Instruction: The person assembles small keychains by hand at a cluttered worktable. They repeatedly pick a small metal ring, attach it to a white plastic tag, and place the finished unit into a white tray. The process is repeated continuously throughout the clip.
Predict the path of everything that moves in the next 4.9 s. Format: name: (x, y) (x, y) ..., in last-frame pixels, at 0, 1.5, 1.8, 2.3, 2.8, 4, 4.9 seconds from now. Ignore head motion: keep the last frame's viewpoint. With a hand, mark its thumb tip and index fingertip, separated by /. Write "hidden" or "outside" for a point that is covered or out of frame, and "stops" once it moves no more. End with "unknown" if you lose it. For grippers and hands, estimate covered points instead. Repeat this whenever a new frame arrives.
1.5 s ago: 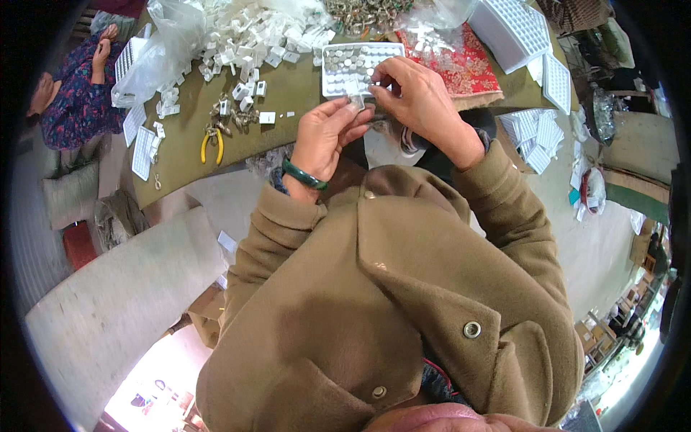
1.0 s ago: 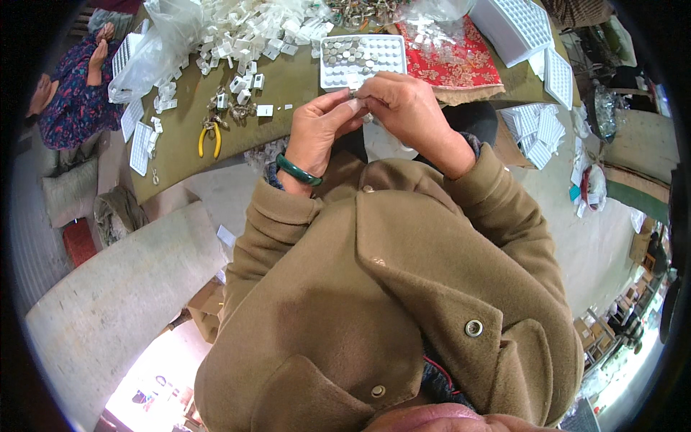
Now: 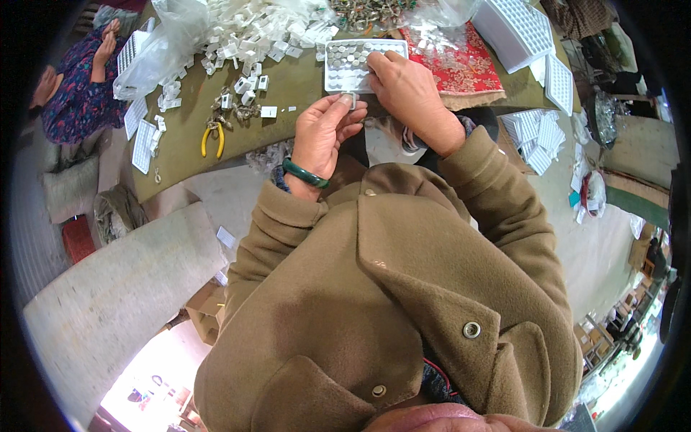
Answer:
white plastic keychain case with clasp: (352, 99) (355, 92) (362, 92) (358, 92) (384, 114) (387, 116) (385, 96)
left hand: (344, 98)/(352, 97) (348, 97)/(358, 93) (343, 98)/(354, 93) (339, 90)/(355, 92) (369, 105)/(384, 113) (385, 115)/(398, 119) (369, 88)/(386, 95)
right hand: (375, 76)/(378, 68) (356, 84)/(353, 93) (364, 81)/(347, 85) (365, 102)/(347, 81) (388, 121)/(380, 98) (433, 70)/(438, 65) (400, 92)/(396, 84)

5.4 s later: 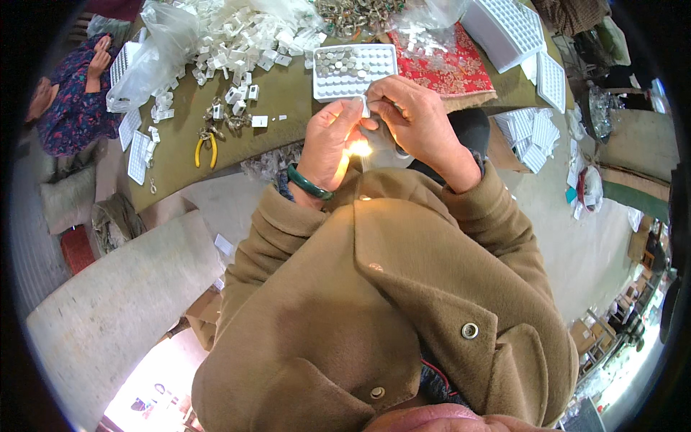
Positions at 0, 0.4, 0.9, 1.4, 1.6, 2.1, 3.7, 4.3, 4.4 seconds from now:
white plastic keychain case with clasp: (364, 107) (352, 103) (341, 95) (318, 105) hidden hidden hidden hidden hidden
metal keychain clasp with strap and green tip: hidden hidden hidden hidden (369, 36) (346, 52) (329, 94) (328, 107) (328, 108)
left hand: (354, 101)/(365, 108) (337, 97)/(350, 108) (334, 91)/(345, 92) (312, 85)/(328, 86) (321, 90)/(331, 93) (318, 71)/(324, 51) (306, 102)/(308, 93) (313, 103)/(318, 109) (315, 103)/(318, 109)
right hand: (378, 103)/(376, 99) (368, 98)/(366, 93) (376, 60)/(368, 54) (378, 37)/(374, 31) (376, 36)/(371, 28) (362, 46)/(348, 46) (333, 95)/(333, 89) (336, 113)/(337, 107) (336, 113)/(338, 108)

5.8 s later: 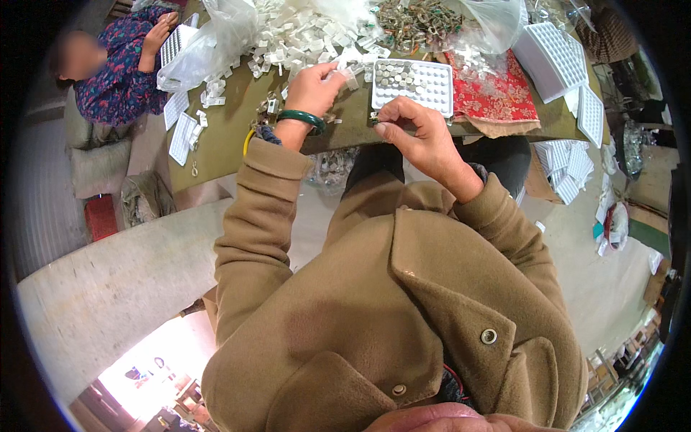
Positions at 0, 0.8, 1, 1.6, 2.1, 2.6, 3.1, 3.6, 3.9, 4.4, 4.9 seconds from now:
white plastic keychain case with clasp: hidden hidden hidden hidden hidden (356, 139) (350, 138) (385, 149) (376, 140) (375, 138) hidden
metal keychain clasp with strap and green tip: (375, 117) (391, 130) (388, 132) (390, 137) (384, 119) (399, 127) (390, 115) (401, 132) (409, 129) stops
white hinged plastic case: (348, 78) (377, 98) (372, 102) (377, 95) (372, 106) (371, 105) (360, 104) (396, 121) (391, 111) (391, 105) (394, 110)
left hand: (337, 74)/(336, 68) (369, 111)/(371, 95) (365, 112)/(365, 94) (370, 113)/(369, 94) (365, 110)/(368, 103) (354, 106)/(368, 98) (351, 104)/(363, 98) (396, 127)/(407, 121) (384, 114)/(395, 109) (384, 110)/(393, 107) (390, 118)/(394, 108)
right hand: (382, 128)/(384, 121) (391, 107)/(389, 108) (390, 112)/(386, 112) (384, 114)/(383, 114) (387, 118)/(385, 108) (398, 109)/(402, 103) (431, 85)/(431, 83) (423, 92)/(424, 83) (426, 82)/(423, 77) (414, 89)/(419, 85) (407, 115)/(403, 109)

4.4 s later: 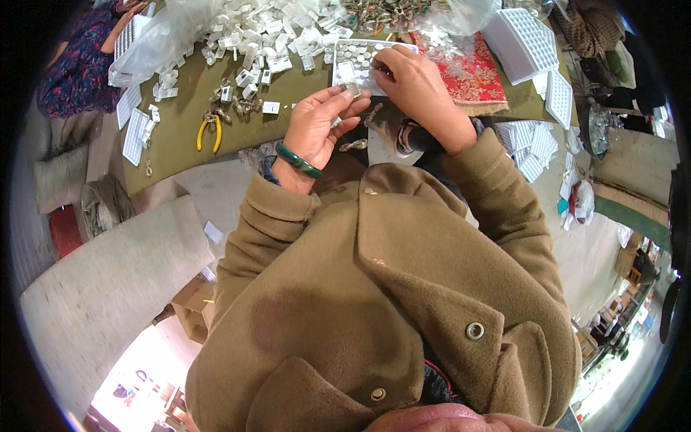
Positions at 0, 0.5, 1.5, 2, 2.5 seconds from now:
left hand: (346, 92)/(354, 88) (352, 100)/(356, 89) (353, 93)/(360, 89) (355, 102)/(357, 91) (350, 105)/(354, 90)
right hand: (377, 70)/(383, 65) (370, 96)/(366, 90) (376, 81)/(382, 70) (369, 101)/(368, 96) (354, 93)/(354, 75)

